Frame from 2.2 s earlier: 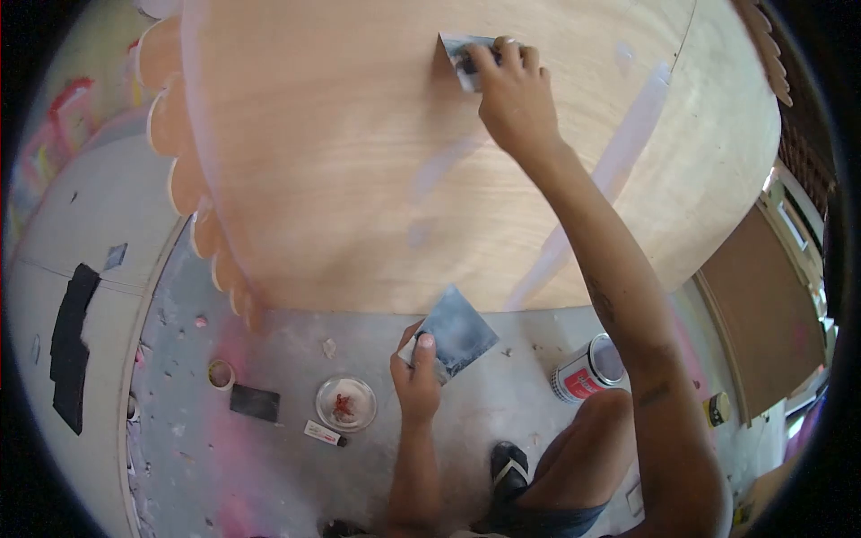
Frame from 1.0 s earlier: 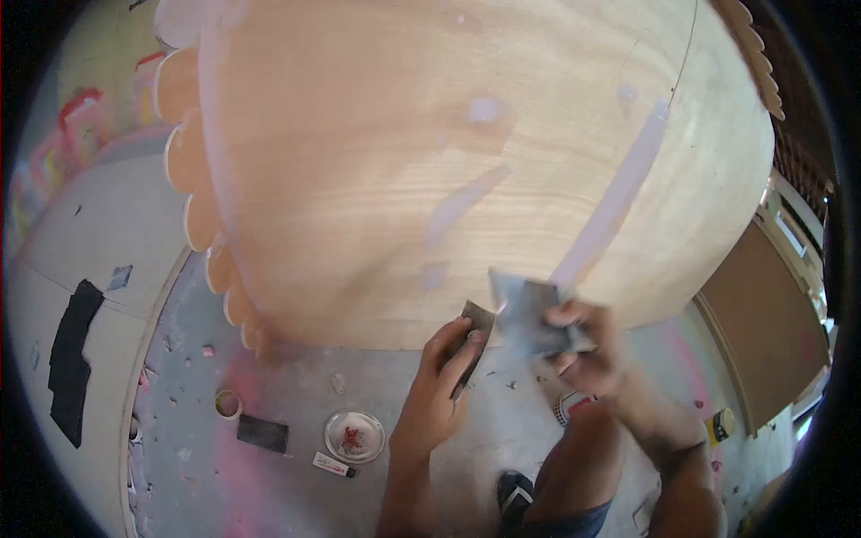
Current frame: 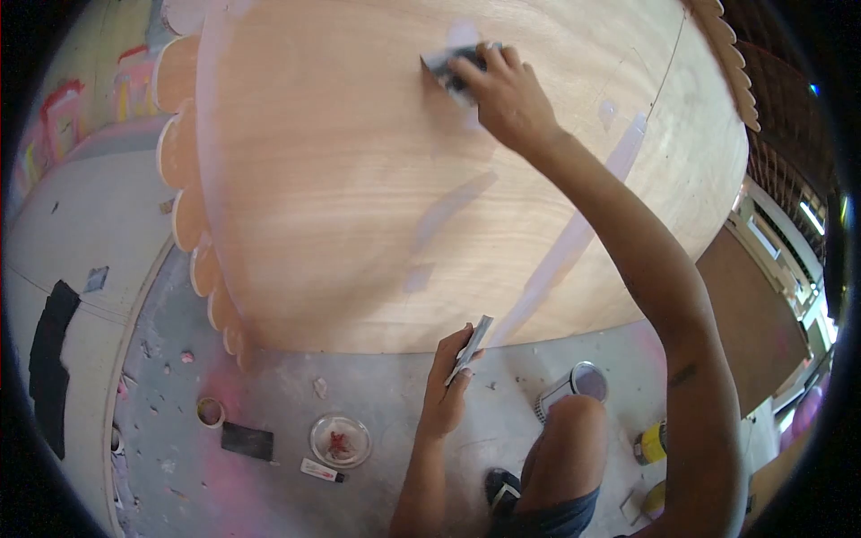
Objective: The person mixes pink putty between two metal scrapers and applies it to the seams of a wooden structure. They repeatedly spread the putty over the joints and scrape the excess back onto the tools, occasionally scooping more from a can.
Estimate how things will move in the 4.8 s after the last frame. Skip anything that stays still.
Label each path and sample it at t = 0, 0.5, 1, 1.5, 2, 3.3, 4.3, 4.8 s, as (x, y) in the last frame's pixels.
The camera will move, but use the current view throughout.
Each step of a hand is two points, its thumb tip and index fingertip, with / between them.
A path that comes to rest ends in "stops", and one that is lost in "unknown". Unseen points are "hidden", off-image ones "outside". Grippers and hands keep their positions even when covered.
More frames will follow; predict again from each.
metal scraper with taped grip: (455, 71) outside outside outside outside outside (519, 384) (509, 218)
wide metal scraper with putty smears: (470, 348) (467, 347) (465, 345) (467, 344) (463, 346) (458, 340) (440, 372) (454, 388)
right hand: (484, 84)/(456, 61) outside outside outside outside outside (537, 380)/(528, 383) (514, 236)/(507, 209)

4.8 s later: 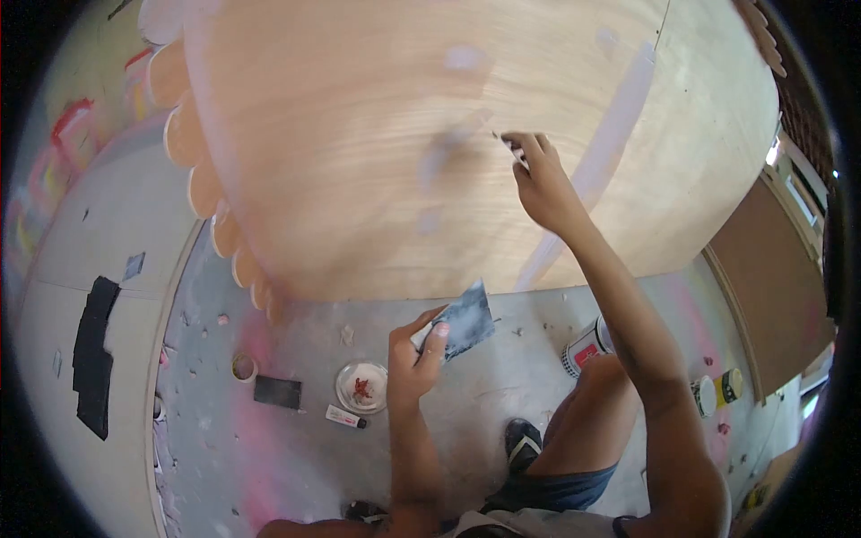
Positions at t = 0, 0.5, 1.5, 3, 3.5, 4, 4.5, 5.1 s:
metal scraper with taped grip: (513, 148) (447, 149) (510, 116) (465, 146) (421, 221) (455, 286) (477, 286) (451, 225)
wide metal scraper with putty smears: (459, 324) (452, 321) (444, 323) (437, 323) (419, 326) (421, 306) (413, 294) (392, 324)
left hand: (446, 324)/(453, 309) (434, 319)/(445, 310) (414, 319)/(426, 313) (404, 317)/(414, 311) (393, 328)/(391, 313) (395, 310)/(408, 305) (383, 306)/(389, 295) (372, 329)/(379, 326)
right hand: (519, 166)/(509, 139) (457, 172)/(456, 142) (513, 144)/(508, 114) (485, 169)/(474, 139) (423, 234)/(422, 209) (456, 295)/(435, 269) (492, 280)/(485, 279) (460, 248)/(458, 218)

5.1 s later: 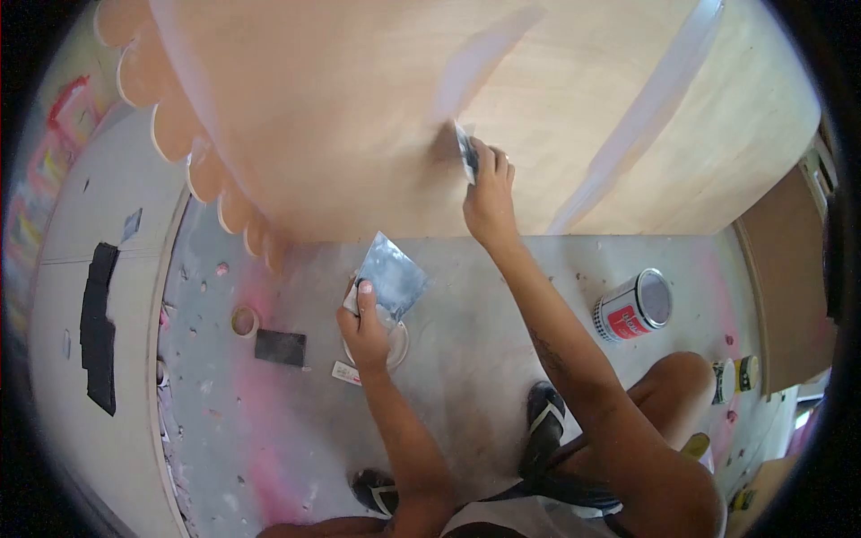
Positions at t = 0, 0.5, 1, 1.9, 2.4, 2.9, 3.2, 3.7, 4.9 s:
metal scraper with taped grip: (467, 153) (448, 166) (452, 173) (455, 182) (442, 189) (470, 159) (477, 185) (543, 260) hidden
wide metal scraper with putty smears: (389, 277) (396, 282) (397, 285) (407, 285) (399, 282) (420, 285) (415, 287) (496, 275) (540, 259)
left hand: (363, 284)/(374, 278) (372, 283)/(377, 285) (374, 286)/(380, 287) (378, 283)/(376, 281) (367, 286)/(367, 279) (390, 281)/(402, 280) (387, 285)/(392, 276) (472, 266)/(486, 251) (501, 258)/(514, 236)
right hand: (478, 182)/(475, 145) (460, 189)/(453, 156) (458, 189)/(447, 162) (465, 207)/(462, 171) (461, 208)/(450, 177) (484, 180)/(463, 163) (496, 202)/(470, 184) (545, 276)/(528, 236) (574, 278)/(566, 248)

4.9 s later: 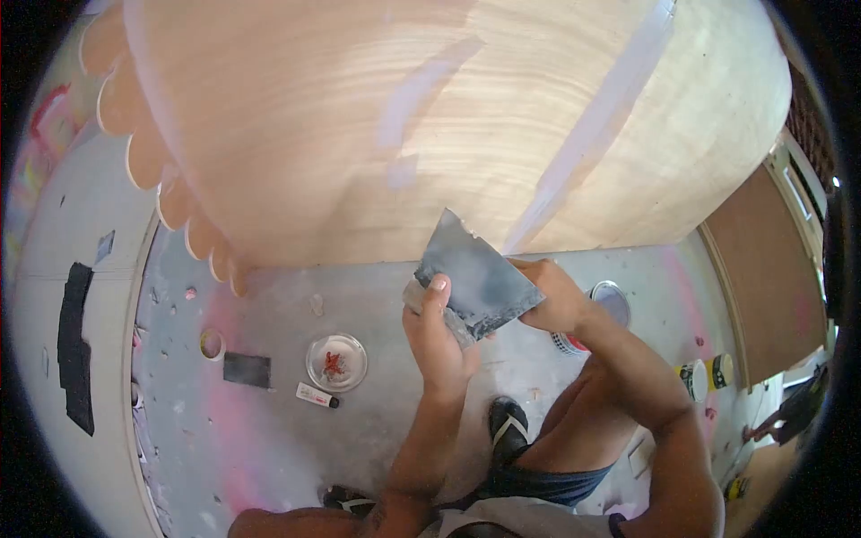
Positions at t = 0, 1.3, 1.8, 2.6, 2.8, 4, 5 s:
metal scraper with taped grip: hidden (499, 313) (509, 253) (508, 245) (540, 227) (506, 252) (524, 245)
wide metal scraper with putty smears: (468, 280) (463, 258) (400, 238) (440, 270) (419, 261) stops
left hand: (430, 281)/(446, 259) (441, 276)/(462, 263) (389, 274)/(391, 258) (400, 268)/(414, 254) (385, 269)/(398, 259) (401, 269)/(414, 261) (377, 274)/(391, 264)
right hand: (503, 295)/(498, 268) (515, 309)/(512, 308) (520, 259)/(511, 289) (512, 277)/(512, 255) (547, 232)/(534, 245) (524, 245)/(523, 264) (550, 233)/(537, 253)

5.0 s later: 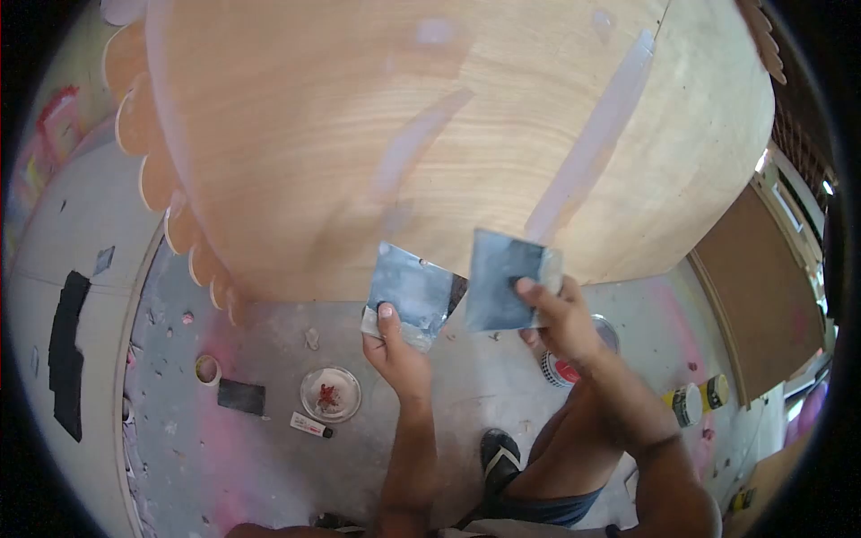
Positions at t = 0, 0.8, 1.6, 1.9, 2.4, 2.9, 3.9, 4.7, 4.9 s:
metal scraper with taped grip: (511, 282) (519, 264) (563, 259) (500, 309) (616, 331) (595, 335) (644, 320) (641, 330) (628, 329)
wide metal scraper with putty smears: (412, 295) (428, 295) (363, 307) (351, 310) (478, 366) (486, 379) (532, 361) (610, 324) (606, 329)
left hand: (378, 309)/(390, 300) (404, 298)/(412, 293) (339, 311)/(349, 308) (326, 313)/(336, 309) (473, 350)/(466, 359) (484, 366)/(481, 367) (524, 347)/(529, 351) (601, 307)/(612, 312) (595, 307)/(606, 312)
right hand: (535, 271)/(524, 289) (531, 300)/(522, 276) (536, 287)/(529, 301) (507, 301)/(513, 310) (622, 332)/(619, 332) (604, 339)/(600, 333) (649, 331)/(646, 326) (636, 349)/(647, 336) (619, 349)/(628, 334)

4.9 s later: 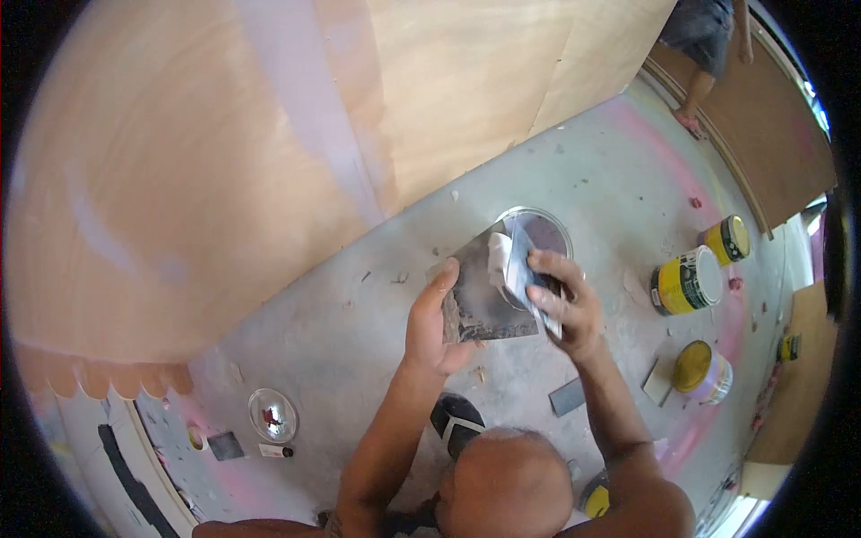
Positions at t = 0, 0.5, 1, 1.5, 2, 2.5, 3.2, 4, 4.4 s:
metal scraper with taped grip: (530, 276) (480, 299) (474, 341) (450, 274) (461, 229) (389, 318) (372, 363) (373, 348) hidden
wide metal scraper with putty smears: (484, 288) (443, 312) (394, 323) (381, 327) (365, 322) (301, 323) (308, 353) (302, 354) (294, 390)
left hand: (445, 258)/(479, 251) (392, 294)/(423, 281) (345, 308)/(372, 293) (318, 313)/(346, 293) (307, 321)/(335, 303) (266, 351)/(295, 324) (272, 358)/(297, 339) (267, 358)/(290, 341) (266, 392)/(288, 380)
right hand: (527, 312)/(523, 298) (477, 318)/(459, 295) (455, 341)/(450, 311) (454, 289)/(452, 275) (454, 258)/(439, 257) (411, 308)/(404, 311) (358, 376)/(341, 340) (350, 354)/(339, 333) (323, 357)/(306, 327)

